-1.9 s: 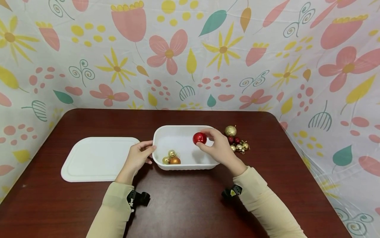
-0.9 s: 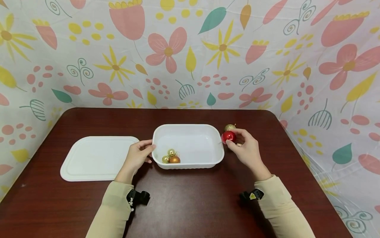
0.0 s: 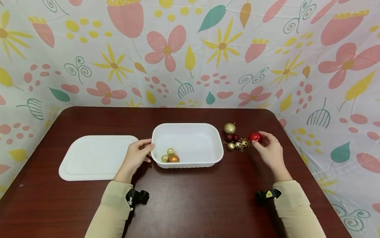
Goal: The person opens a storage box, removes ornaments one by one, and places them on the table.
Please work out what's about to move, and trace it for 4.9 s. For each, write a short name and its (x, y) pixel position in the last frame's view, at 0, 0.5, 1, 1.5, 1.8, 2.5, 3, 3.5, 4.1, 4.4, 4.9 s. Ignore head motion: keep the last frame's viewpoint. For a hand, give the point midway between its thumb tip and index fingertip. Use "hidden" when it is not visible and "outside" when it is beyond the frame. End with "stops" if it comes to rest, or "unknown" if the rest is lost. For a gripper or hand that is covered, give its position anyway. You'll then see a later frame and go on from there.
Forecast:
large shiny red ball ornament: (255, 138) (249, 134) (243, 131) (237, 128) (238, 124) (237, 128) stops
right hand: (262, 136) (256, 132) (250, 128) (249, 129) (249, 129) (243, 127) (229, 130) (213, 135) (191, 147) (182, 152) (179, 157)

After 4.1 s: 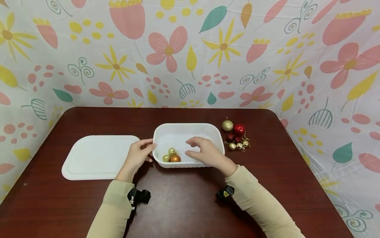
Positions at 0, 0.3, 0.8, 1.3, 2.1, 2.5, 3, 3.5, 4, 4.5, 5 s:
orange ball ornament: (175, 159) (175, 159) (175, 158) (175, 158) (188, 150) (197, 145) (211, 138) (230, 136) (245, 135) (246, 134) (243, 136)
right hand: (192, 147) (183, 152) (180, 157) (180, 158) (194, 149) (203, 144) (217, 137) (238, 134) (252, 134) (254, 133) (250, 134)

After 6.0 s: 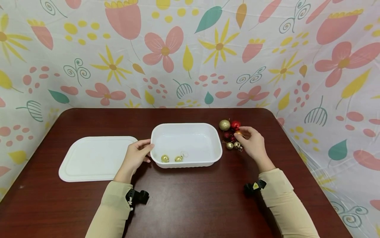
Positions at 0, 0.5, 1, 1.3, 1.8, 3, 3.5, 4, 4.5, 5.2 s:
small gold ball ornament: (178, 159) (178, 159) (178, 159) (178, 159) (178, 159) (180, 154) (190, 149) (205, 141) (223, 134) (235, 132)
right hand: (243, 131) (225, 135) (206, 140) (195, 145) (185, 152) (185, 155) (195, 148) (210, 141) (229, 133) (241, 130)

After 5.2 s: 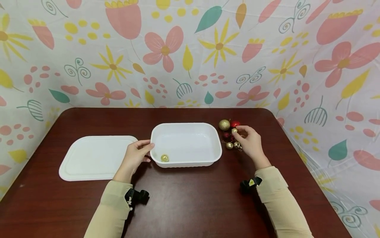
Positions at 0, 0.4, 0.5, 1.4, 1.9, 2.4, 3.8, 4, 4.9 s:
right hand: (240, 130) (239, 129) (239, 129) (238, 131) (236, 130) (225, 131) (178, 151) (174, 154) (169, 159)

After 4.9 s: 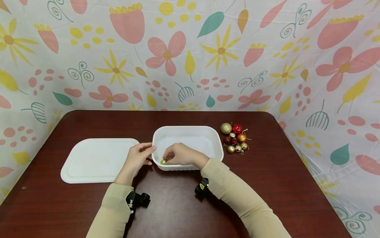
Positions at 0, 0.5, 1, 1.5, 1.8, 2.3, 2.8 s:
small gold ball ornament: (164, 161) (163, 162) (163, 162) (166, 156) (178, 150) (196, 143) hidden
right hand: (171, 162) (170, 163) (170, 163) (174, 158) (185, 152) (201, 145) unknown

